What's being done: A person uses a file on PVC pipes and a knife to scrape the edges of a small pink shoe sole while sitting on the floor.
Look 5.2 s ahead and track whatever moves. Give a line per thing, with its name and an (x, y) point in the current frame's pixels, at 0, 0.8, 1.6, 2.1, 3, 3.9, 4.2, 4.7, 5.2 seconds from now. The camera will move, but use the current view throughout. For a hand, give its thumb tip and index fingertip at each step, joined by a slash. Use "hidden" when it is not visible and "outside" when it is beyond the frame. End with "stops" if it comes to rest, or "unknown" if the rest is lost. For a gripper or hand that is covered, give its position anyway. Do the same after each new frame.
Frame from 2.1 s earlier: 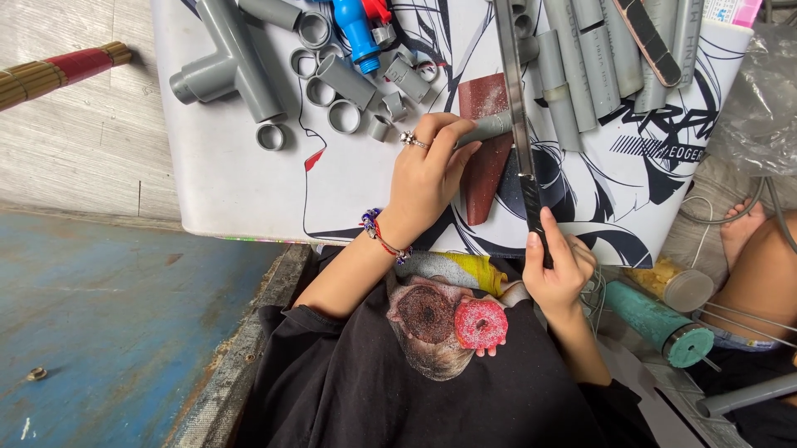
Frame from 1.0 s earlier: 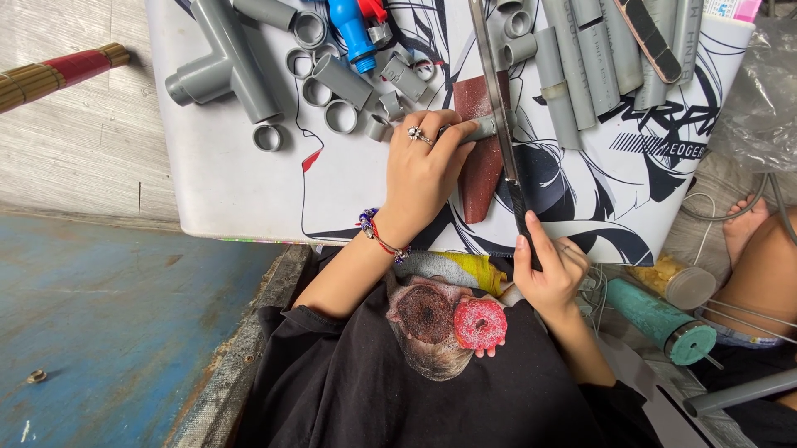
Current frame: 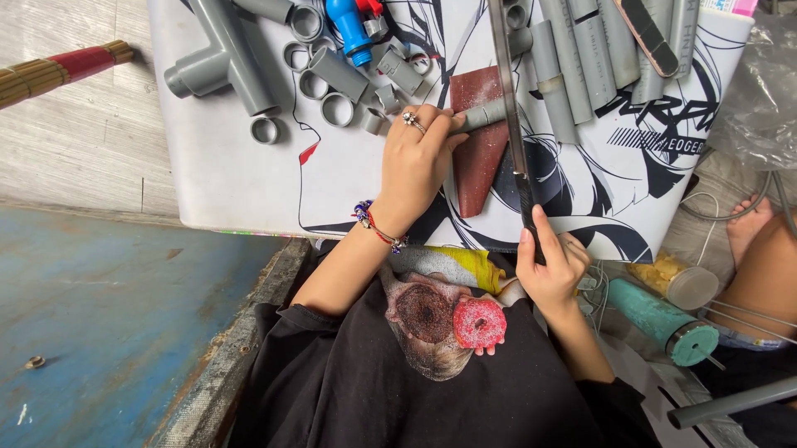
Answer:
short gray PVC pipe: (481, 116) (475, 117) (474, 118) (474, 118) (461, 116) stops
left hand: (472, 130)/(461, 125) (466, 126)/(453, 141) (472, 130)/(459, 139) (470, 132)/(459, 139) (447, 241)/(451, 237) (447, 281)/(459, 272) (459, 289)/(462, 276) (451, 296)/(463, 287) (452, 270)/(457, 288)

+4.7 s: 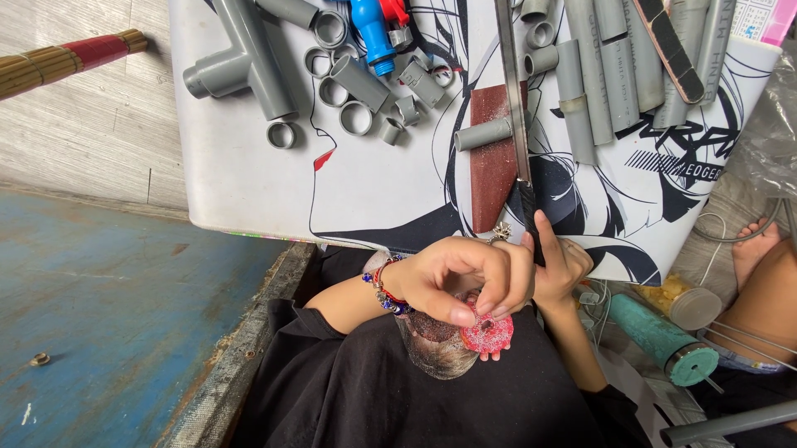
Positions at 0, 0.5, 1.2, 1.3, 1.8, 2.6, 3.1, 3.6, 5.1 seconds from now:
left hand: (468, 319)/(480, 309) (470, 293)/(474, 311) (470, 308)/(480, 317) (470, 309)/(479, 317) (470, 316)/(481, 319) (471, 334)/(478, 323) (478, 335)/(479, 323) (466, 333)/(478, 332) (479, 355)/(487, 349)

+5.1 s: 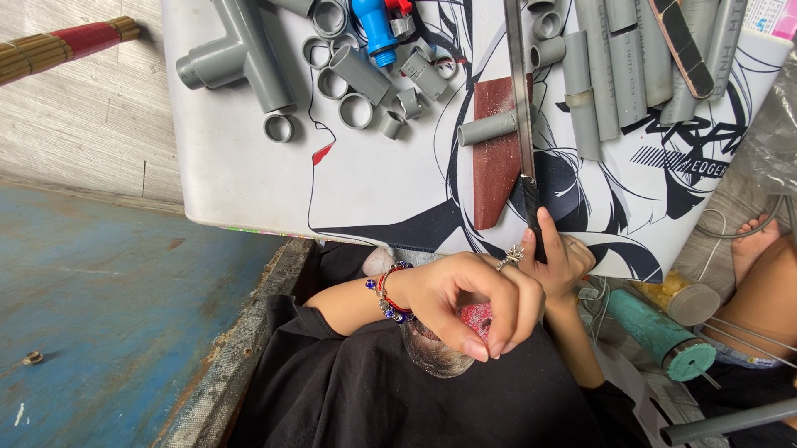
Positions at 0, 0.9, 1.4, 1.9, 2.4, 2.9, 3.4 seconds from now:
left hand: (486, 359)/(494, 353) (492, 355)/(489, 340) (480, 337)/(487, 337) (494, 311)/(487, 331) (479, 326)/(489, 329) (448, 234)/(450, 231) (428, 208)/(432, 194)

